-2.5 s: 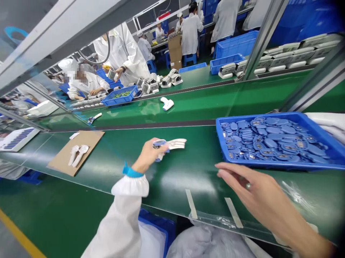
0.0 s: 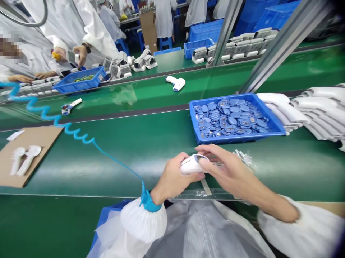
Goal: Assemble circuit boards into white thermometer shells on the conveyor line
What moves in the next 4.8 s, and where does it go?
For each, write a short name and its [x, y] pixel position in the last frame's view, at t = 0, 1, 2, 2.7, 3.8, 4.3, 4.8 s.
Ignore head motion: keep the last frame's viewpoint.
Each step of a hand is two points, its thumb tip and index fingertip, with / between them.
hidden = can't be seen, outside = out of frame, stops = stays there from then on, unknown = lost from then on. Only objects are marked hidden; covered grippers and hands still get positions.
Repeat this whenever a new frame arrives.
thermometer body with circuit board: [194, 166] [176, 156] [192, 144] [196, 165] [169, 138] [157, 59] [157, 59]
thermometer body with circuit board: [71, 107] [71, 107] [71, 107] [71, 107] [71, 107] [119, 93] [140, 76]
left hand: [204, 175]/[196, 166] [170, 166]/[169, 155] [192, 154]/[189, 152] [183, 150]/[178, 167] [155, 131]/[148, 143] [134, 99]/[129, 100] [133, 93]/[128, 96]
right hand: [197, 159]/[196, 157] [200, 127]/[199, 127] [196, 147]/[193, 141] [203, 173]/[199, 169] [202, 164]/[198, 151] unknown

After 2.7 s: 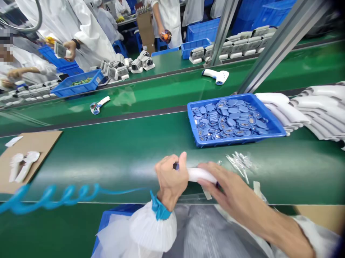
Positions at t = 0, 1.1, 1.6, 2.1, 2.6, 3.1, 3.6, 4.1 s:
thermometer body with circuit board: [194, 174] [164, 149] [248, 70] stops
thermometer body with circuit board: [99, 105] [99, 105] [116, 94] [135, 74] [183, 170] [182, 155] [208, 159] [214, 166]
left hand: [183, 154]/[178, 172] [154, 134]/[147, 147] [133, 101]/[128, 102] [130, 96]/[126, 99] [191, 167]/[186, 164] [166, 154]/[164, 150] [188, 168]/[184, 158] [189, 170]/[192, 163]
right hand: [203, 179]/[199, 174] [202, 168]/[198, 154] unknown

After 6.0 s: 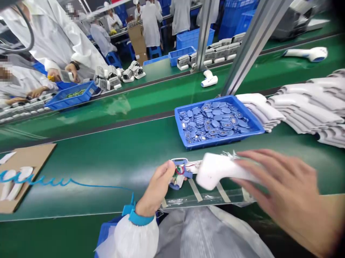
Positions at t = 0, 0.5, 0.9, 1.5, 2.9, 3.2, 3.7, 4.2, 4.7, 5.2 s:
thermometer body with circuit board: [184, 171] [187, 176] [189, 172] [177, 177] [179, 181] [184, 173] [184, 168] [163, 173] [169, 157] [170, 159]
white thermometer shell half: [224, 170] [189, 177] [189, 174] [175, 180] [179, 182] [184, 173] hidden hidden hidden hidden
blue battery cap: hidden hidden hidden hidden hidden hidden hidden hidden [176, 147] [182, 150]
left hand: [174, 159]/[185, 166] [189, 181]/[186, 169] [180, 178]/[177, 162] [187, 188]/[175, 180] [190, 183]/[184, 178] [191, 185]/[183, 178] [179, 175]/[176, 170] [165, 164]/[166, 166] [174, 159]/[173, 151] [174, 162]/[175, 152]
right hand: [242, 174]/[237, 162] [193, 182]/[191, 169] [188, 185]/[190, 186] [178, 174]/[174, 167] [170, 151]/[177, 172] [187, 143]/[189, 162] [189, 127]/[186, 127] [187, 129]/[184, 127] [173, 149]/[174, 144] [174, 155]/[173, 150]

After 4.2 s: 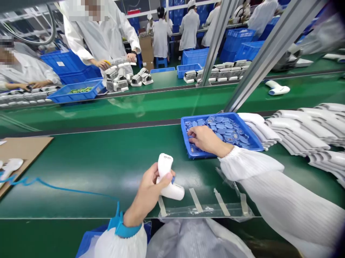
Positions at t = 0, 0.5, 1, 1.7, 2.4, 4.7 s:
thermometer body with circuit board: [168, 179] [175, 163] [177, 166] [183, 175] [185, 174] [203, 237]
blue battery cap: hidden [185, 154] [191, 158] [198, 170] [199, 172] [212, 218]
left hand: [171, 170]/[170, 173] [181, 166]/[180, 158] [181, 170]/[182, 160] [186, 179]/[187, 169] [187, 178]/[190, 165] [204, 236]/[214, 235]
right hand: [191, 138]/[188, 136] [183, 156]/[181, 152] [184, 162]/[180, 157] [199, 165]/[187, 159] [202, 179]/[188, 163] [216, 212]/[201, 211]

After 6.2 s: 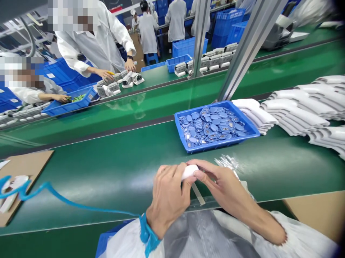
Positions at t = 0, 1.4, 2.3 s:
thermometer body with circuit board: [189, 172] [173, 180] [137, 116]
left hand: [191, 176]/[189, 172] [162, 154]/[167, 170] [125, 113]/[126, 123]
right hand: [195, 169]/[187, 166] [177, 191]/[176, 185] [224, 164]/[227, 156]

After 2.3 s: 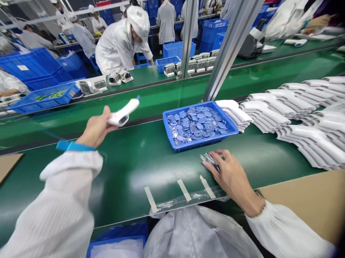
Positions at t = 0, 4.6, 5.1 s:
right hand: [208, 161]/[212, 154] outside unknown

